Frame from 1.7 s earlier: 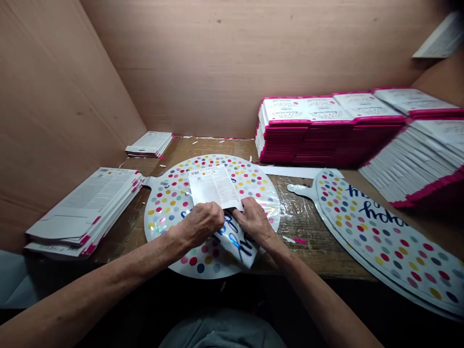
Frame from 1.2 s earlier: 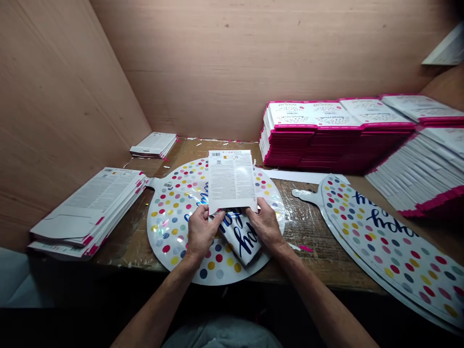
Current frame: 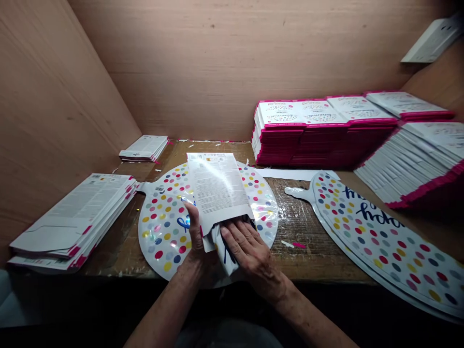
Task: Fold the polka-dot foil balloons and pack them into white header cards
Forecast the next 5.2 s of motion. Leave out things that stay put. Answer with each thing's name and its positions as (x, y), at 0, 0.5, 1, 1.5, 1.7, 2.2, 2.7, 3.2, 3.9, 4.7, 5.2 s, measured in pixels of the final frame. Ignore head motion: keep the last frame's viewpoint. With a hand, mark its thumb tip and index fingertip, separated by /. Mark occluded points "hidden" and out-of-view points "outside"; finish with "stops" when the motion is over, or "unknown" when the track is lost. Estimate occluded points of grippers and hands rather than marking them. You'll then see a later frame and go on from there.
white header card sleeve: (230, 197) (227, 206) (227, 217) (248, 239) (248, 241) (254, 239) (245, 234) (245, 231) (225, 203) (145, 148) (145, 146)
polka-dot foil balloon: (199, 218) (199, 218) (199, 218) (199, 218) (199, 218) (199, 218) (199, 218) (199, 218) (199, 218) (199, 218) (190, 198)

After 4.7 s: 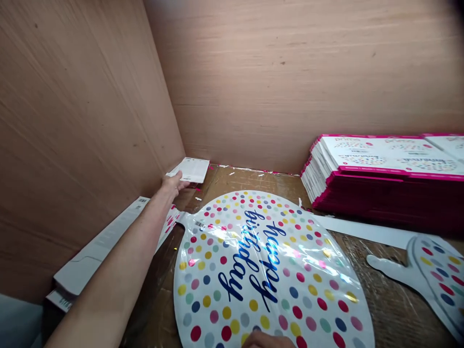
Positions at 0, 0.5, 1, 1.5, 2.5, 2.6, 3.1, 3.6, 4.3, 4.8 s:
polka-dot foil balloon: (265, 271) (267, 263) (277, 284) (280, 282) (298, 282) (307, 293) (299, 284) (295, 243) (296, 224) (294, 227)
left hand: (185, 171)/(183, 171) (183, 261)/(176, 274) (190, 267)/(189, 283) (199, 247)/(199, 241) outside outside (307, 277)/(291, 243) unknown

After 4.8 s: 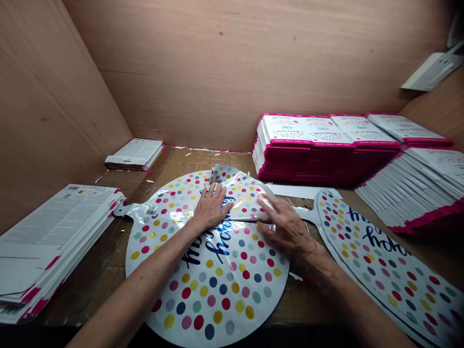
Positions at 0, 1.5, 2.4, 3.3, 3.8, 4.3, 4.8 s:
polka-dot foil balloon: (239, 197) (258, 208) (217, 225) (214, 241) (212, 223) (207, 258) (225, 274)
left hand: (231, 203)/(226, 189) (231, 209)/(230, 219) (186, 252)/(188, 238) (189, 252)/(207, 246) (194, 230)/(190, 222) (189, 231)/(186, 224) (69, 258)/(64, 255)
right hand: (263, 215)/(260, 199) (272, 239)/(267, 222) (231, 228)/(232, 236) (235, 262)/(222, 256) (217, 209)/(226, 209) (201, 241)/(201, 232) (212, 242)/(226, 250)

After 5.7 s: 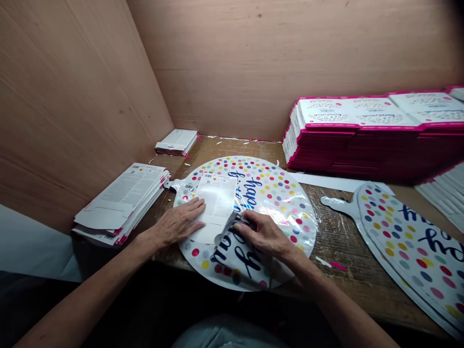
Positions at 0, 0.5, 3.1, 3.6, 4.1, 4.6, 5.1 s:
polka-dot foil balloon: (243, 254) (228, 252) hidden hidden hidden hidden hidden
white header card sleeve: (212, 206) (205, 195) (258, 212) (263, 220) (277, 247) (271, 248) (278, 249)
left hand: (202, 224)/(206, 210) (199, 218)/(200, 224) (239, 209)/(250, 209) (248, 216)/(241, 224) (277, 230)/(280, 220) (278, 233)/(281, 221) (286, 240)/(288, 225)
right hand: (237, 225)/(241, 230) (221, 225)/(227, 228) unknown

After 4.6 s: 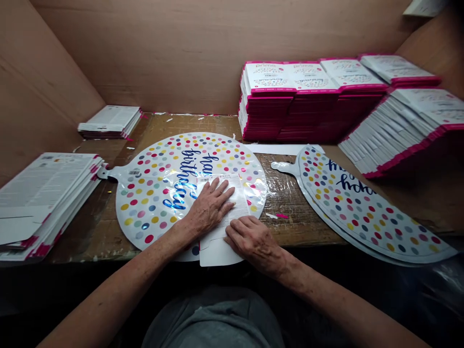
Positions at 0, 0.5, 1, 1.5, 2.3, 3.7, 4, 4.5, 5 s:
white header card sleeve: (225, 217) (228, 215) (225, 208) (226, 206) (200, 191) (110, 118) stops
polka-dot foil balloon: (190, 189) (190, 189) (190, 189) (190, 189) (190, 189) (208, 193) (206, 192) (206, 195) (193, 196)
left hand: (232, 203)/(235, 192) (238, 208)/(240, 194) (215, 252)/(220, 245) (216, 232)/(207, 233) (195, 214)/(193, 206) (124, 212)/(126, 219) (125, 207)/(126, 217) (117, 185)/(126, 188) (174, 200)/(169, 200)
right hand: (223, 234)/(228, 235) (250, 262)/(247, 248) (240, 248)/(235, 240) (237, 248)/(238, 221) (199, 222)/(203, 217) unknown

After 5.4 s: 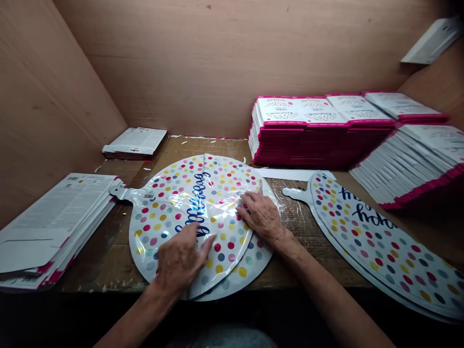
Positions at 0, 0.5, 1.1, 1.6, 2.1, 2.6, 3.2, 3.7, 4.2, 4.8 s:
polka-dot foil balloon: (226, 215) (234, 210) (231, 181) (233, 181) (229, 183) (229, 181) (226, 219) (218, 233) (221, 206) (212, 225)
left hand: (211, 240)/(201, 232) (213, 233)/(191, 261) (201, 196)/(202, 206) (199, 191)/(197, 190) (202, 191)/(198, 181) (217, 190)/(210, 178) unknown
right hand: (241, 204)/(242, 197) (237, 271)/(249, 222) (235, 168)/(240, 175) (268, 178)/(268, 180) (263, 182)/(265, 178) (241, 196)/(236, 194) (215, 266)/(214, 222) (236, 243)/(225, 237) (206, 218)/(205, 203) (229, 235)/(217, 232)

